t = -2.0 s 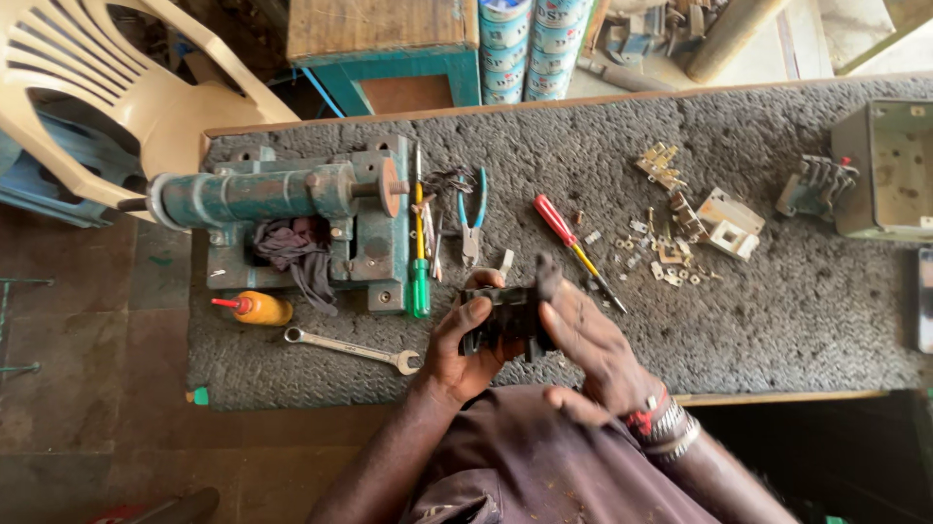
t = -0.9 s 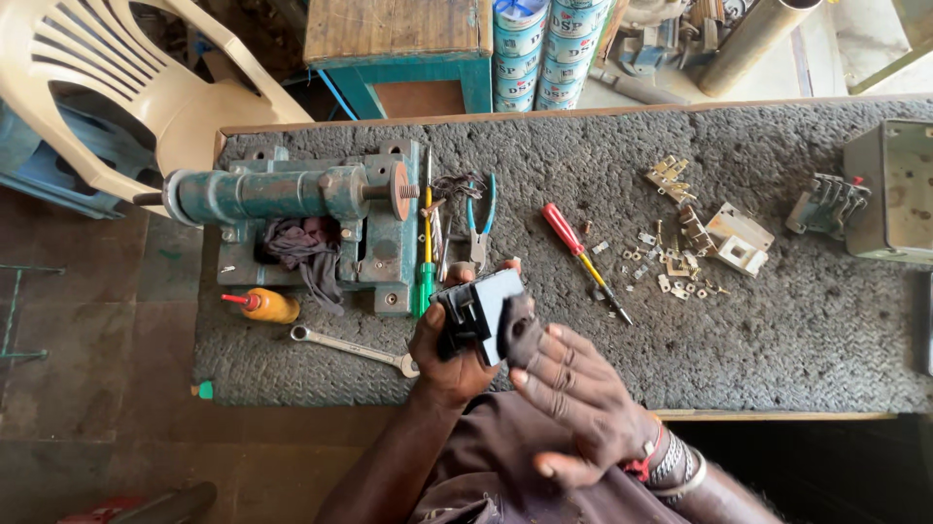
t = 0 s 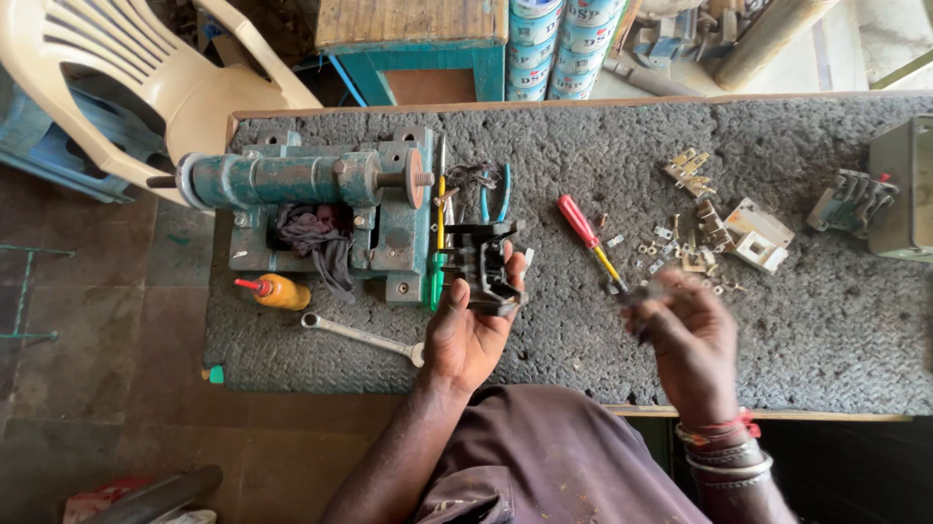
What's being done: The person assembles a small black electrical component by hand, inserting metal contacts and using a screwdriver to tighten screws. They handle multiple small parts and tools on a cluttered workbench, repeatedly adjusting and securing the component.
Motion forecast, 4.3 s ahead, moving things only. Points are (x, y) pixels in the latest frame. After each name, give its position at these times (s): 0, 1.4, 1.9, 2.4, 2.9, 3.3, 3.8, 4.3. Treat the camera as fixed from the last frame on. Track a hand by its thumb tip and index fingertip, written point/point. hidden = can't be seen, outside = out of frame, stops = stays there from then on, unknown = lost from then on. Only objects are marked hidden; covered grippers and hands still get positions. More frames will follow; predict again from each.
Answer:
black plastic contactor housing: (481, 268) (523, 291) (546, 329) (537, 345) (542, 353) (542, 349) (548, 349) (537, 330)
small dark cloth scrap: (641, 303) (595, 263) (565, 287) (569, 318) (575, 326) (577, 320) (583, 311) (609, 289)
left hand: (460, 287)/(486, 245) (500, 275)/(528, 265) (532, 308)/(540, 271) (550, 336)/(554, 307) (557, 350)/(555, 318) (554, 342)/(552, 310) (555, 345)/(554, 301) (529, 322)/(528, 274)
right hand: (651, 308)/(659, 274) (604, 272)/(610, 257) (581, 301)/(573, 287) (584, 332)/(575, 323) (582, 342)/(575, 295) (579, 334)/(582, 261) (593, 312)/(605, 269) (641, 282)/(631, 263)

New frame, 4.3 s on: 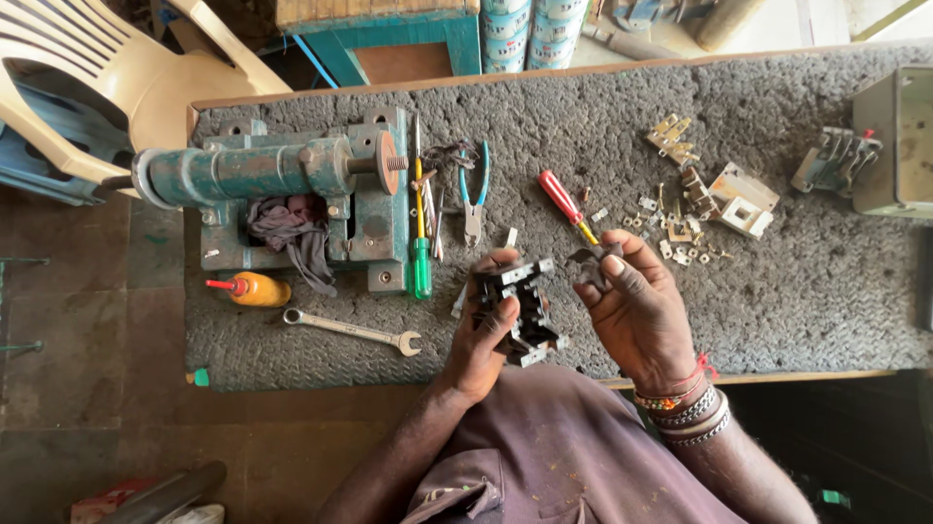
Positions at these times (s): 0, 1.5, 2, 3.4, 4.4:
black plastic contactor housing: (522, 311) (528, 294) (533, 292) (518, 253) (510, 261)
small dark cloth scrap: (592, 265) (542, 327) (545, 328) (555, 281) hidden
left hand: (513, 304)/(510, 255) (543, 299)/(539, 252) (543, 291)/(535, 240) (538, 269)/(495, 220) (536, 287)/(484, 246)
right hand: (624, 256)/(613, 237) (543, 333)/(540, 325) (562, 342)/(560, 335) (541, 315)/(541, 297) (548, 312)/(545, 301)

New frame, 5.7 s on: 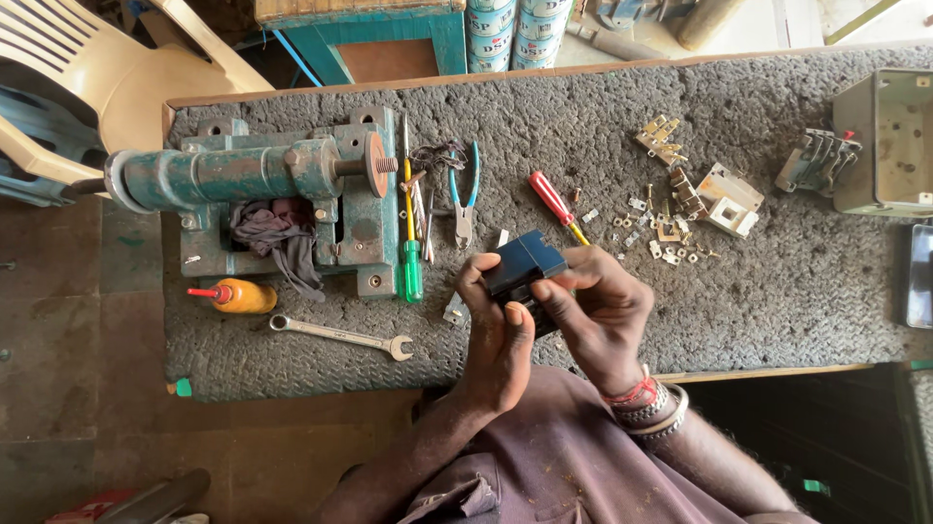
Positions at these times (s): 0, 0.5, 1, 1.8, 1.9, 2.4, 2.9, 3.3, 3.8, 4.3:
black plastic contactor housing: (525, 277) (520, 281) (543, 304) (526, 293) (527, 293) (527, 297) (532, 299) (539, 275) (517, 266) (514, 295)
small dark cloth scrap: hidden hidden hidden (604, 267) (588, 278) (574, 284) (561, 291) (549, 296) (526, 296) hidden
left hand: (515, 308)/(496, 255) (514, 308)/(498, 260) (540, 300)/(533, 262) (496, 267)/(512, 251) (506, 269)/(514, 248) (497, 280)/(509, 253) (501, 271)/(513, 254) (539, 319)/(510, 247) (518, 319)/(495, 247) (481, 291)/(494, 252)
right hand: (544, 284)/(550, 282) (541, 295)/(533, 275) (577, 304)/(552, 296) (618, 265)/(610, 255) (597, 276)/(593, 268) (542, 314)/(527, 294) (553, 312)/(533, 294) (553, 308)/(553, 298) (541, 299)/(543, 287) (562, 305)/(545, 300)

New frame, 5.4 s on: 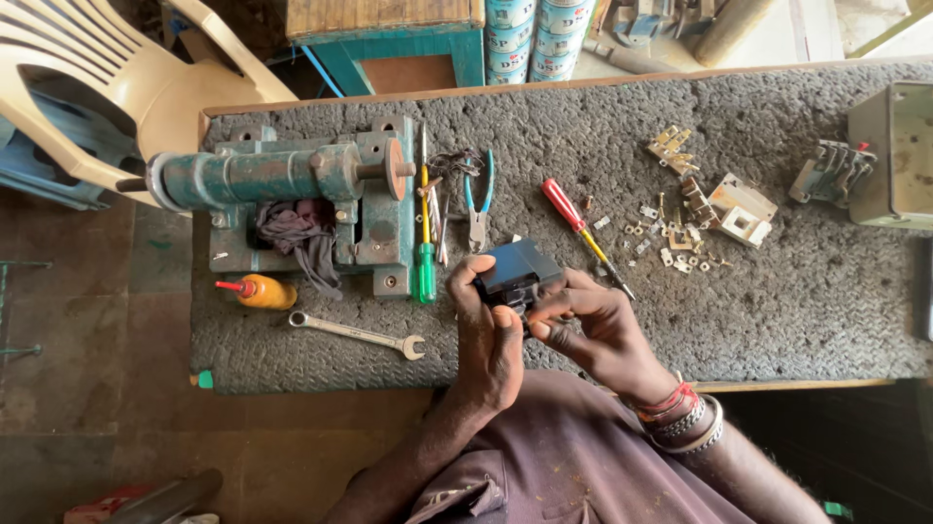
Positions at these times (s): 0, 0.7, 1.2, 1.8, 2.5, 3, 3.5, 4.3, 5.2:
black plastic contactor housing: (516, 278) (521, 279) (538, 279) (521, 288) (529, 271) (541, 279) stops
small dark cloth scrap: (525, 310) (529, 314) (541, 306) (530, 308) (535, 296) (546, 302) (538, 305) (547, 302) (537, 291)
red-handled screwdriver with yellow shaft: (583, 230) (583, 230) (583, 230) (583, 228) (687, 251) (645, 313) (597, 370) (625, 334) (584, 323)
left hand: (500, 311)/(489, 257) (501, 306)/(494, 247) (517, 313)/(512, 258) (513, 257)/(518, 241) (518, 245)/(529, 221) (513, 246)/(535, 231) (518, 239)/(538, 230) (514, 241)/(530, 227) (509, 244)/(532, 231)
right hand: (533, 333)/(530, 323) (543, 322)/(546, 307) (540, 324)/(527, 283) (587, 237)/(605, 249) (616, 259)/(626, 243) (571, 288)/(580, 281) (534, 305)/(542, 314) (572, 292)/(570, 279) (538, 294)/(543, 278)

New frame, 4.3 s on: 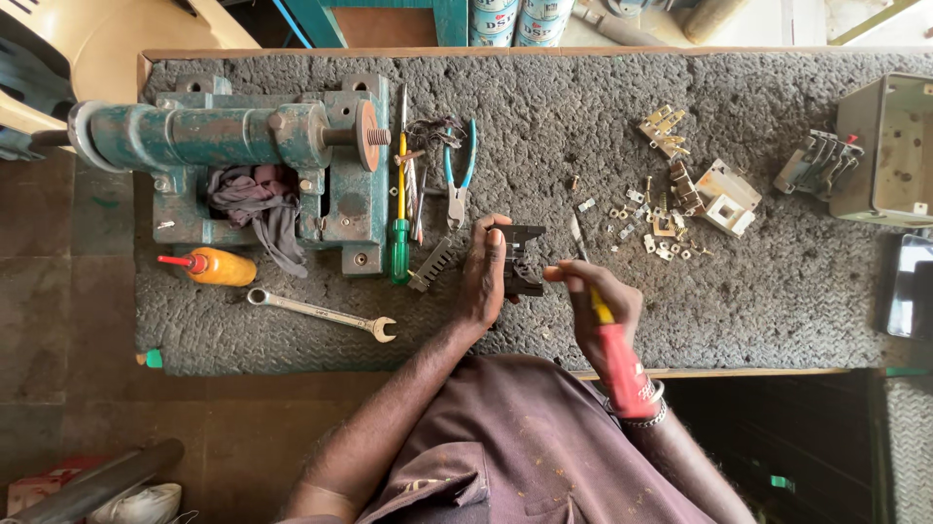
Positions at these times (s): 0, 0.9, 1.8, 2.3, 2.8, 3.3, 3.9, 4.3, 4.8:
black plastic contactor housing: (519, 258) (514, 259) (520, 269) (534, 261) (529, 274) (517, 273) (524, 282) (528, 283) (513, 267)
small dark cloth scrap: (526, 284) (516, 272) (515, 288) (535, 286) (532, 292) (531, 288) (543, 276) (557, 284) (558, 287)
red-handled screwdriver with yellow shaft: (604, 320) (563, 308) (626, 283) (611, 345) (588, 367) (600, 344) (600, 352) (642, 305) (630, 318)
left hand: (495, 219)/(512, 204) (489, 222)/(513, 209) (495, 235)/(520, 226) (507, 230)/(527, 215) (500, 242)/(518, 230) (483, 240)/(511, 236) (510, 245)/(524, 241) (501, 248)/(519, 236) (479, 235)/(508, 220)
right hand: (552, 274)/(551, 261) (517, 276)/(524, 260) (559, 267)/(560, 273) (561, 283)/(566, 283) (551, 303)/(553, 307) (555, 291)/(561, 290) (562, 300)/(563, 298) (587, 278)/(585, 279) (584, 290)/(580, 281)

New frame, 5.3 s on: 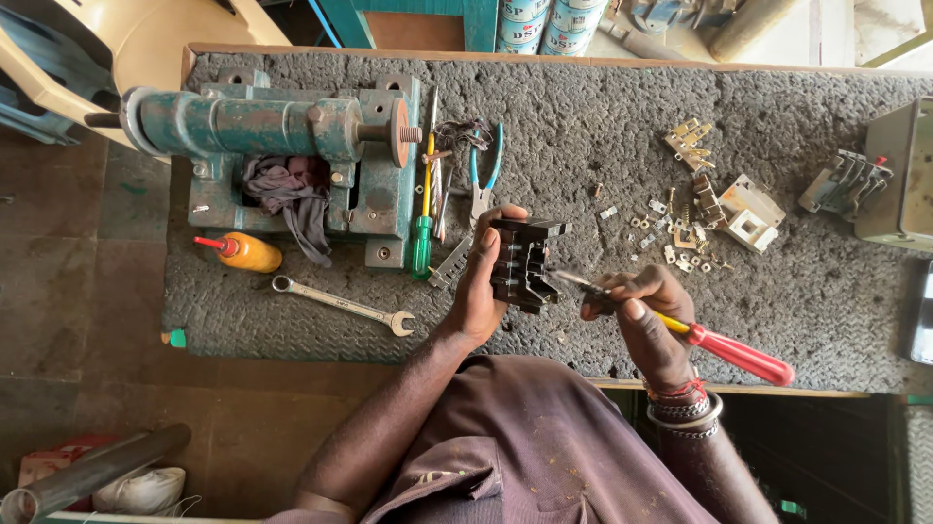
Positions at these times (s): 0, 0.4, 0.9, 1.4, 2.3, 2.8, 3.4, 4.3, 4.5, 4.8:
black plastic contactor housing: (523, 263) (516, 264) (509, 262) (520, 260) (526, 265) (550, 251) (555, 275) (554, 276) (560, 255) (544, 248)
small dark cloth scrap: (599, 301) (572, 282) (595, 276) (525, 296) (524, 301) (558, 296) (548, 297) (539, 302) (549, 297) (558, 290)
red-handled screwdriver with yellow shaft: (675, 325) (598, 306) (658, 326) (594, 359) (646, 349) (656, 327) (651, 364) (631, 384) (645, 373) (648, 330)
left hand: (491, 231)/(520, 213) (478, 248)/(508, 209) (472, 253)/(498, 206) (492, 243)/(502, 214) (509, 242)/(516, 217) (528, 269)/(531, 222) (546, 236)/(560, 232) (548, 236)/(558, 236) (536, 242)/(545, 207) (533, 282)/(521, 225)
right hand: (635, 302)/(621, 298) (567, 271)/(571, 251) (601, 278)/(618, 270) (538, 322)/(548, 304) (569, 323)/(562, 319) (592, 305)/(579, 303) (584, 326)/(578, 327) (570, 342)/(571, 335) (585, 325)/(578, 324) (595, 295)/(581, 297)

